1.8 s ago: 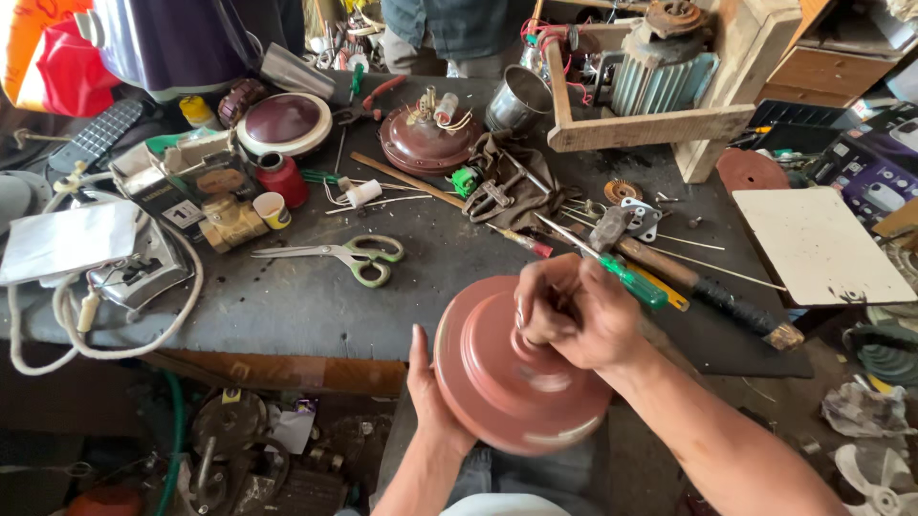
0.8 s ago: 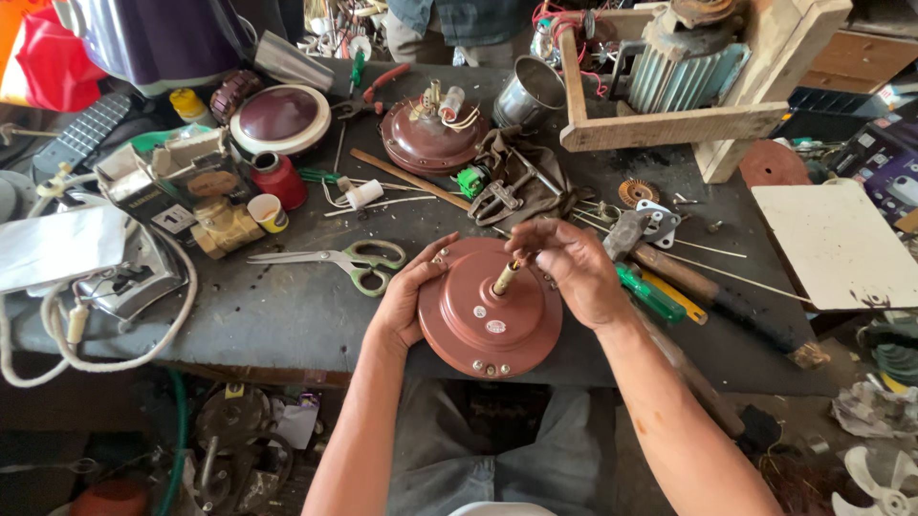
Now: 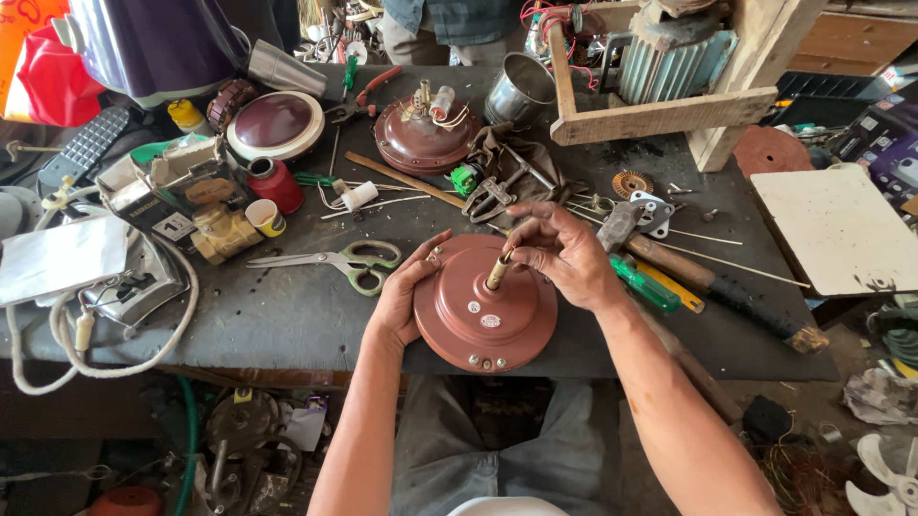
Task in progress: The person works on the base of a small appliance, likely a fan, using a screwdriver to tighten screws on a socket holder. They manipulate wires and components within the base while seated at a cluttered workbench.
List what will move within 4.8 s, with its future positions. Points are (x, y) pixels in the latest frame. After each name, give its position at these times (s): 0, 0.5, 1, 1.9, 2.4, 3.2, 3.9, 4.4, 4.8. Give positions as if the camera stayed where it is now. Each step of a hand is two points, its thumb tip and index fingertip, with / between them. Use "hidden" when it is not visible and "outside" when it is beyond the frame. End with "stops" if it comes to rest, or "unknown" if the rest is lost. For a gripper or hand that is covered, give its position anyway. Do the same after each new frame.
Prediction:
right hand: (516, 254)/(509, 212) (513, 252)/(505, 212) (517, 264)/(510, 213) (516, 261)/(490, 204) (516, 266)/(508, 253) (512, 275)/(505, 247) (512, 268)/(508, 259) (518, 278)/(512, 269) (526, 279)/(524, 265)

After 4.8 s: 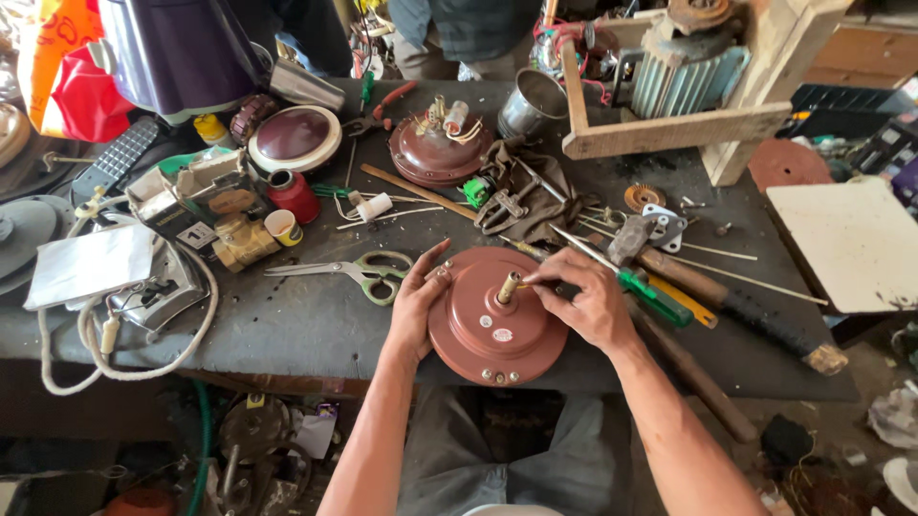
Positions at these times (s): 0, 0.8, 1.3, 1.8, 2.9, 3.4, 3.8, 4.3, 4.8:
white cylindrical capacitor with wires: (374, 206) (355, 196) (342, 190) (324, 241) (324, 276) (321, 276) (319, 277) (334, 287) (341, 280)
left hand: (446, 272)/(446, 241) (377, 199)/(381, 171) (357, 200)/(353, 149) (347, 253)/(315, 197) (338, 252)/(346, 245) (341, 256)/(346, 246) (334, 256)/(341, 243) (326, 269)/(318, 232) (346, 286)/(326, 242)
right hand: (537, 290)/(535, 277) (534, 289)/(531, 277) (536, 291)/(539, 282) (532, 292)/(540, 285) (532, 268)/(528, 262) (313, 253)/(308, 243) (354, 208)/(343, 211) (352, 275)/(360, 265) (357, 270)/(363, 257)

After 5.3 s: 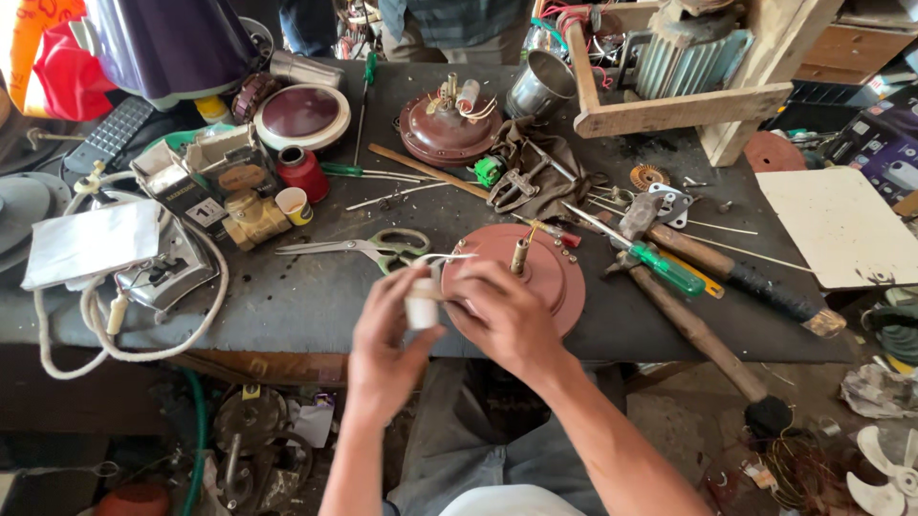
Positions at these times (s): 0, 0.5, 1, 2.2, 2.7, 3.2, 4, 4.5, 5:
white cylindrical capacitor with wires: (422, 305) (492, 281) (490, 290) (498, 282) (494, 276) (504, 276) (395, 235) (390, 223) (384, 208)
whitish plastic capacitor holder clamp: (427, 290) (515, 274) (512, 273) (518, 270) (513, 269) (511, 262) (508, 258) stops
left hand: (442, 327)/(423, 265) (500, 308)/(490, 241) (516, 319)/(505, 241) (513, 254)/(507, 207) (488, 238)/(475, 208) (503, 266)/(485, 214) (391, 214)/(376, 178) (390, 195)/(385, 168) (516, 263)/(513, 200)
right hand: (449, 311)/(453, 289) (516, 286)/(545, 265) (512, 285)/(541, 262) (517, 279)/(543, 257) (516, 277)/(541, 258) (517, 270)/(536, 239) (520, 267)/(532, 237) (518, 266)/(529, 234) (526, 268)/(534, 239)

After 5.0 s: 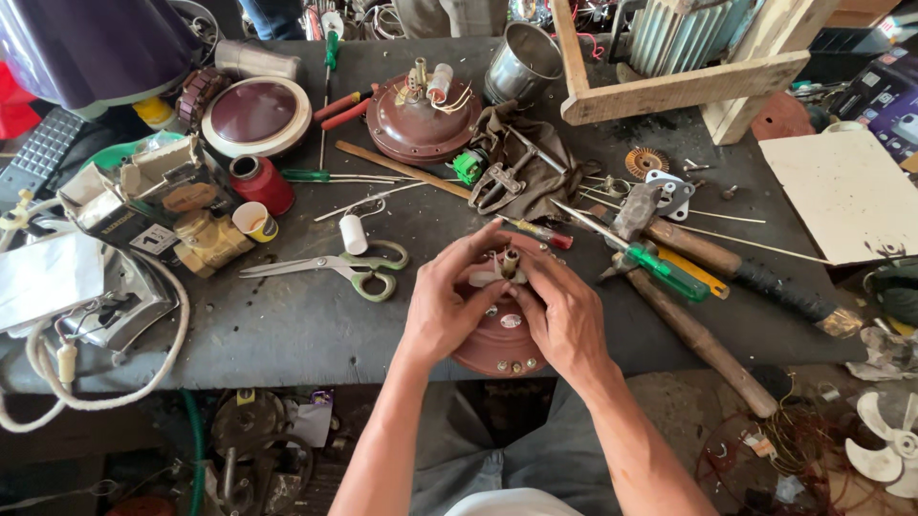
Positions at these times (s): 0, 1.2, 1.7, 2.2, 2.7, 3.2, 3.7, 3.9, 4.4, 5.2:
whitish plastic capacitor holder clamp: (493, 274) (501, 291) stops
small yellowish tester screwdriver with red cap: (536, 231) (536, 231) (536, 231) (543, 234) (570, 247) (571, 295) (571, 293) (571, 293) (564, 289) (561, 293)
left hand: (502, 288)/(494, 217) (506, 299)/(486, 252) (501, 300)/(476, 250) (510, 294)/(483, 241) (508, 292)/(482, 243) (510, 295)/(483, 243) (510, 296)/(483, 244) (511, 293)/(483, 245) (511, 291)/(481, 242) (511, 291)/(483, 235)
right hand: (514, 287)/(521, 255) (522, 290)/(530, 280) (517, 286)/(521, 277) (568, 237)/(562, 226) (596, 260)/(589, 238) (583, 308)/(587, 283) (582, 305)/(586, 280) (581, 303)/(585, 280) (579, 286)/(580, 281) (565, 303)/(557, 286)

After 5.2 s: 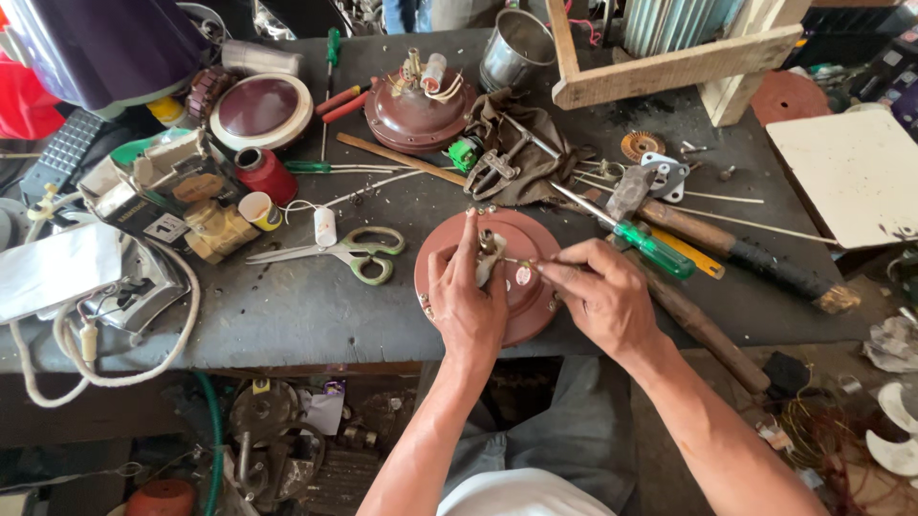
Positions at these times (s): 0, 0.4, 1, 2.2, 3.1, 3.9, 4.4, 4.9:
right hand: (550, 276)/(540, 259) (543, 282)/(544, 262) (536, 283)/(537, 264) (544, 281)/(542, 263) (542, 277)/(539, 259) (541, 274)/(539, 257) (528, 277)/(535, 260) (528, 280)/(532, 262)

